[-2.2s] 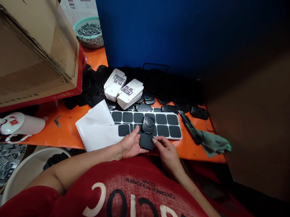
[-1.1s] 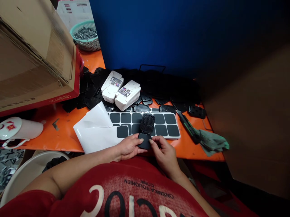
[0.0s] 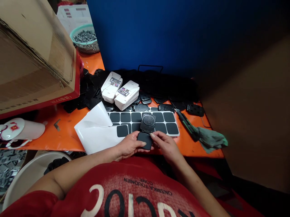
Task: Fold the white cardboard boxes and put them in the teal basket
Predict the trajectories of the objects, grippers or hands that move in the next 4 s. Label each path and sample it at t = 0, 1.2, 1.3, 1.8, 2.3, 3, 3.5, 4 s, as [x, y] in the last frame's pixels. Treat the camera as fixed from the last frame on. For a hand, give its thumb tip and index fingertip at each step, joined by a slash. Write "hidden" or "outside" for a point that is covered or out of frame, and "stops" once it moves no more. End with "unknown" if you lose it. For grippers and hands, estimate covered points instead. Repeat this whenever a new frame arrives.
black folding phone stand: [146, 132] [87, 137] [59, 147] hidden hidden hidden hidden hidden
white backing paper sheet: [96, 131] [96, 131] [96, 131] [96, 131] [96, 131] [121, 154] [129, 154] [131, 157]
dark square adhesive pad: [122, 131] [122, 131] [122, 131] [122, 131] [122, 131] [138, 142] [142, 144] [140, 150]
left hand: [148, 142]/[146, 136] [85, 151]/[84, 153] [58, 164]/[60, 160] [43, 196]/[34, 202] [77, 162]/[75, 165] [130, 148]/[128, 142] [135, 141]/[132, 143] [131, 145]/[133, 144]
right hand: [151, 133]/[151, 138] [139, 141]/[138, 141] [140, 140]/[139, 139] [138, 140]/[138, 139] [125, 139]/[123, 129] [135, 134]/[135, 135] [136, 134]/[136, 139] [140, 148]/[129, 147]

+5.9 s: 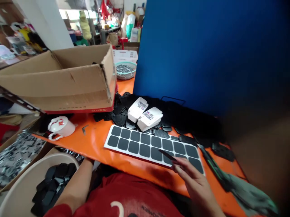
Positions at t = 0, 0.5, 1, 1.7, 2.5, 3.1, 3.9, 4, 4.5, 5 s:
dark square adhesive pad: [167, 156] [181, 119] [180, 110] [189, 133] [178, 138] [177, 133] [161, 134] [160, 132] [176, 146] [169, 165]
black folding phone stand: hidden hidden hidden [172, 141] [178, 168] [178, 162] [171, 174] [169, 171] [157, 152] [155, 155]
right hand: [177, 168]/[174, 159] [181, 134]/[189, 122] [165, 124]/[183, 115] [179, 148]/[194, 138] [171, 179]/[192, 150] [169, 175]/[192, 143] [174, 159]/[175, 141] [170, 155]/[171, 139] [191, 156]/[190, 153] [181, 169]/[178, 168]

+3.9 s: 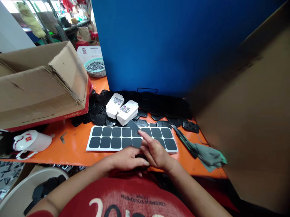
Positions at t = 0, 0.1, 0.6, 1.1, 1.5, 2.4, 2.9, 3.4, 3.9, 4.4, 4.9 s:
dark square adhesive pad: [133, 126] [133, 124] [147, 133] [146, 151] [144, 154] [138, 158] [138, 159] [138, 159] [137, 158] [137, 153] [135, 150]
black folding phone stand: [141, 160] [140, 157] [134, 143] [134, 146] [134, 147] [136, 149] [136, 150] [136, 149] [135, 149] [135, 143] [132, 142]
left hand: [147, 164]/[148, 164] [145, 158]/[147, 160] [137, 143]/[140, 147] [134, 143]/[135, 148] [130, 141]/[139, 146] [130, 142]/[142, 147] [131, 142]/[142, 147] [130, 141]/[142, 146] [137, 148]/[138, 151] [137, 152]/[141, 147] [135, 148]/[136, 142]
right hand: [144, 146]/[140, 130] [142, 143]/[138, 129] [156, 139]/[154, 136] [152, 152]/[152, 152] [149, 154]/[150, 155] [143, 155]/[146, 159] [142, 155]/[144, 159] [142, 156]/[144, 159] [141, 156]/[143, 160] [142, 154]/[142, 160] [142, 149]/[144, 158]

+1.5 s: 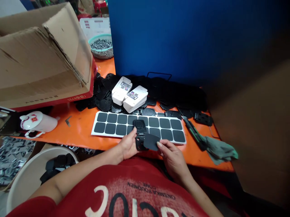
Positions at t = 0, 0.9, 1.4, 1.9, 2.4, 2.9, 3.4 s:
dark square adhesive pad: [152, 142] [145, 145] [145, 146] [145, 146] [144, 146] [144, 140] [142, 137]
left hand: [137, 128]/[146, 134] [137, 129]/[149, 135] [138, 129]/[149, 135] [137, 129]/[149, 134] [144, 136]/[145, 139] [144, 140]/[149, 135] [143, 136]/[144, 130]
right hand: [158, 143]/[158, 144] [150, 143]/[152, 147] [150, 143]/[151, 146] [149, 144]/[151, 147] [148, 144]/[149, 148] [149, 142]/[149, 147] [150, 137]/[151, 146]

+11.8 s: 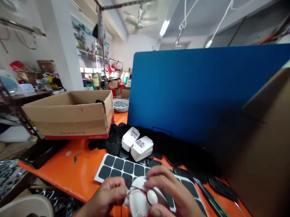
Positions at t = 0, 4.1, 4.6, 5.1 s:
white ceramic mug: [140, 204] hidden hidden [123, 198]
white mug lid with red string: [149, 198] hidden hidden [154, 176]

